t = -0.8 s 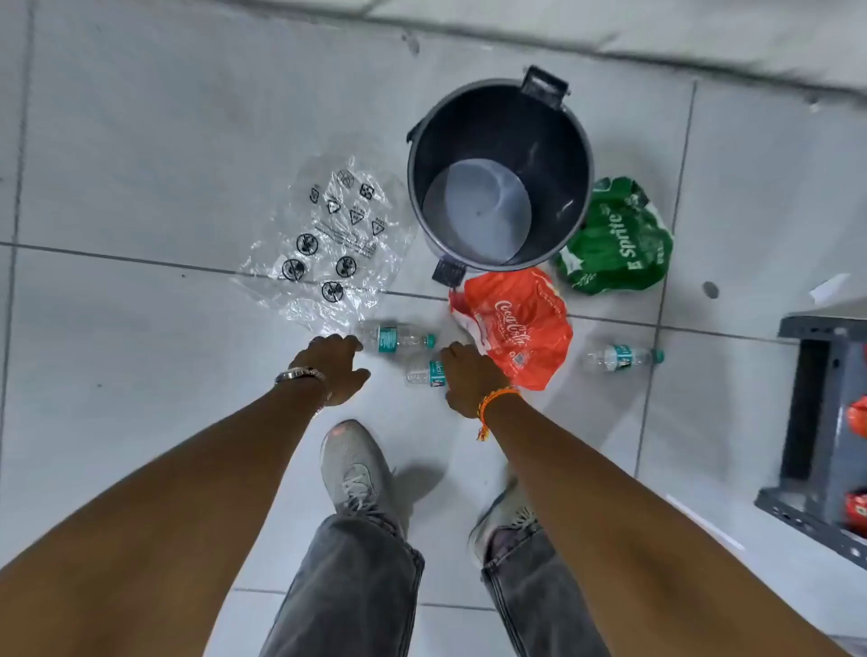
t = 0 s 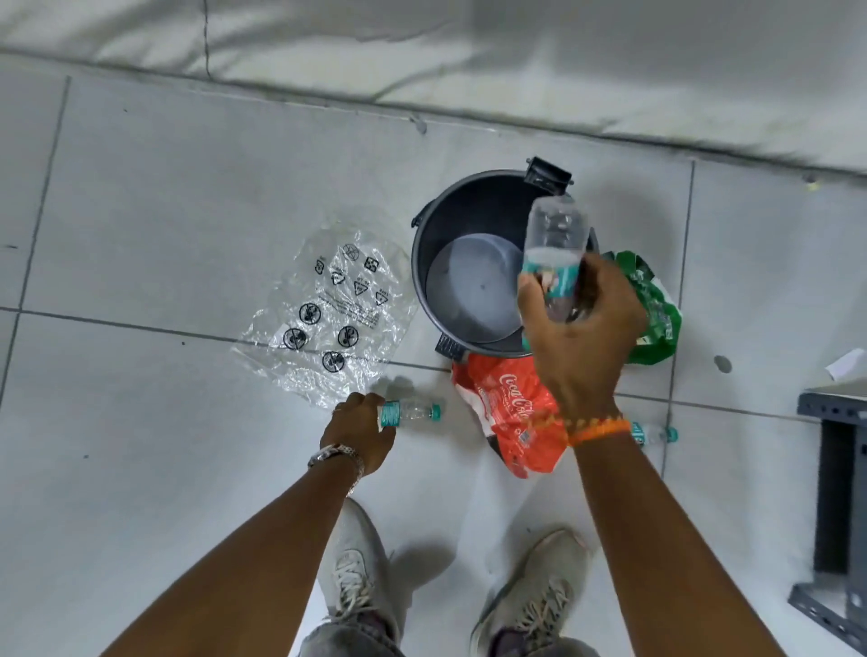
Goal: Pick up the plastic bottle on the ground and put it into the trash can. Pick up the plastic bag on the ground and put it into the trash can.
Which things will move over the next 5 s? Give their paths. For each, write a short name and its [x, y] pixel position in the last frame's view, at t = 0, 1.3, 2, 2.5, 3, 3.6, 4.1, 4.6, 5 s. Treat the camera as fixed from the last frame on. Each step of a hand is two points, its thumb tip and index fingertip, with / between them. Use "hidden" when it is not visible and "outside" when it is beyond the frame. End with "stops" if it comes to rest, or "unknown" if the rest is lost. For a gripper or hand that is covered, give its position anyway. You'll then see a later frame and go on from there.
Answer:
small clear bottle with teal label: [553, 264] [510, 281] [510, 281] [510, 281] hidden hidden hidden hidden hidden
small clear bottle with teal label: [398, 413] [471, 259] [474, 298] [474, 298] [474, 298] hidden hidden hidden hidden
small clear bottle with teal label: [645, 435] [645, 435] [645, 435] [645, 435] [645, 435] [645, 435] [633, 428] [692, 280] [522, 306]
red Coca-Cola plastic wrapper: [513, 409] [513, 409] [513, 409] [507, 420] [604, 250] [496, 269] [505, 273] stops
left hand: [389, 425]/[381, 402] [510, 241]/[451, 225] [415, 387]/[409, 382] [434, 379]/[438, 371] [458, 338]/[431, 330] [440, 316]/[427, 306] [431, 313]/[415, 293] stops
right hand: [523, 277]/[552, 263] [540, 449]/[551, 449] [514, 431]/[507, 386] [466, 440]/[498, 392] [553, 277]/[561, 264] [530, 260]/[523, 253] [567, 413]/[591, 416] [594, 314]/[620, 307] [595, 289]/[595, 288]

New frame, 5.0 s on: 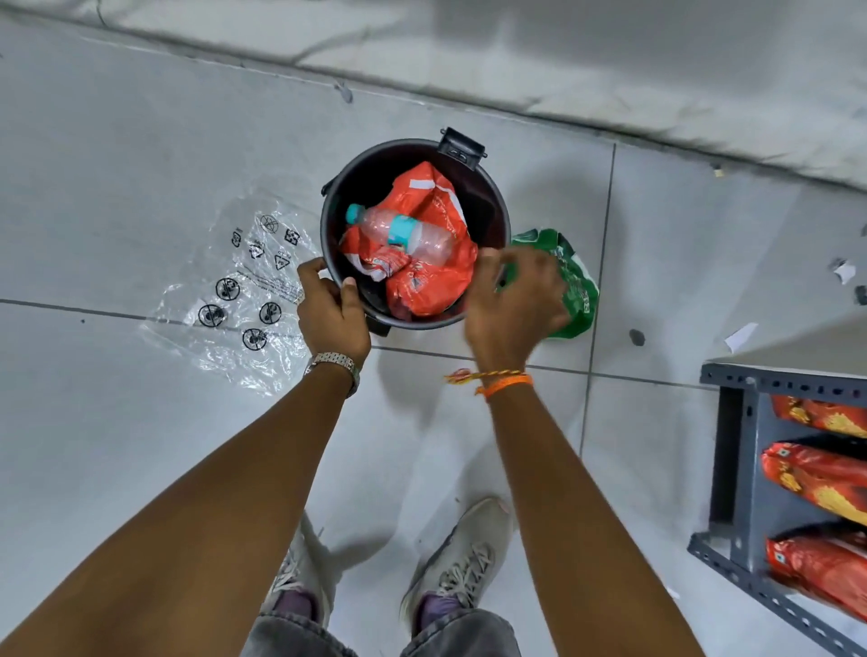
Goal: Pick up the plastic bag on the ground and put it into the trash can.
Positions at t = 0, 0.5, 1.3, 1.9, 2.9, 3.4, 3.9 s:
green Sprite plastic wrapper: [564, 282] [550, 296] [410, 207] [435, 236] stops
clear plastic bag with printed symbols: [240, 294] [240, 294] [240, 294] [240, 294] [229, 156] [394, 218] [391, 229]
left hand: [344, 280]/[328, 265] [341, 279]/[327, 266] [343, 282]/[327, 263] [302, 350]/[294, 342] [216, 381]/[223, 376] [323, 276]/[312, 261] [343, 270]/[326, 240]
right hand: [496, 257]/[500, 257] [503, 331]/[521, 298] [418, 260]/[402, 237] [277, 277]/[302, 256] [305, 232]/[252, 142] [407, 269]/[396, 234] [381, 275]/[377, 242]

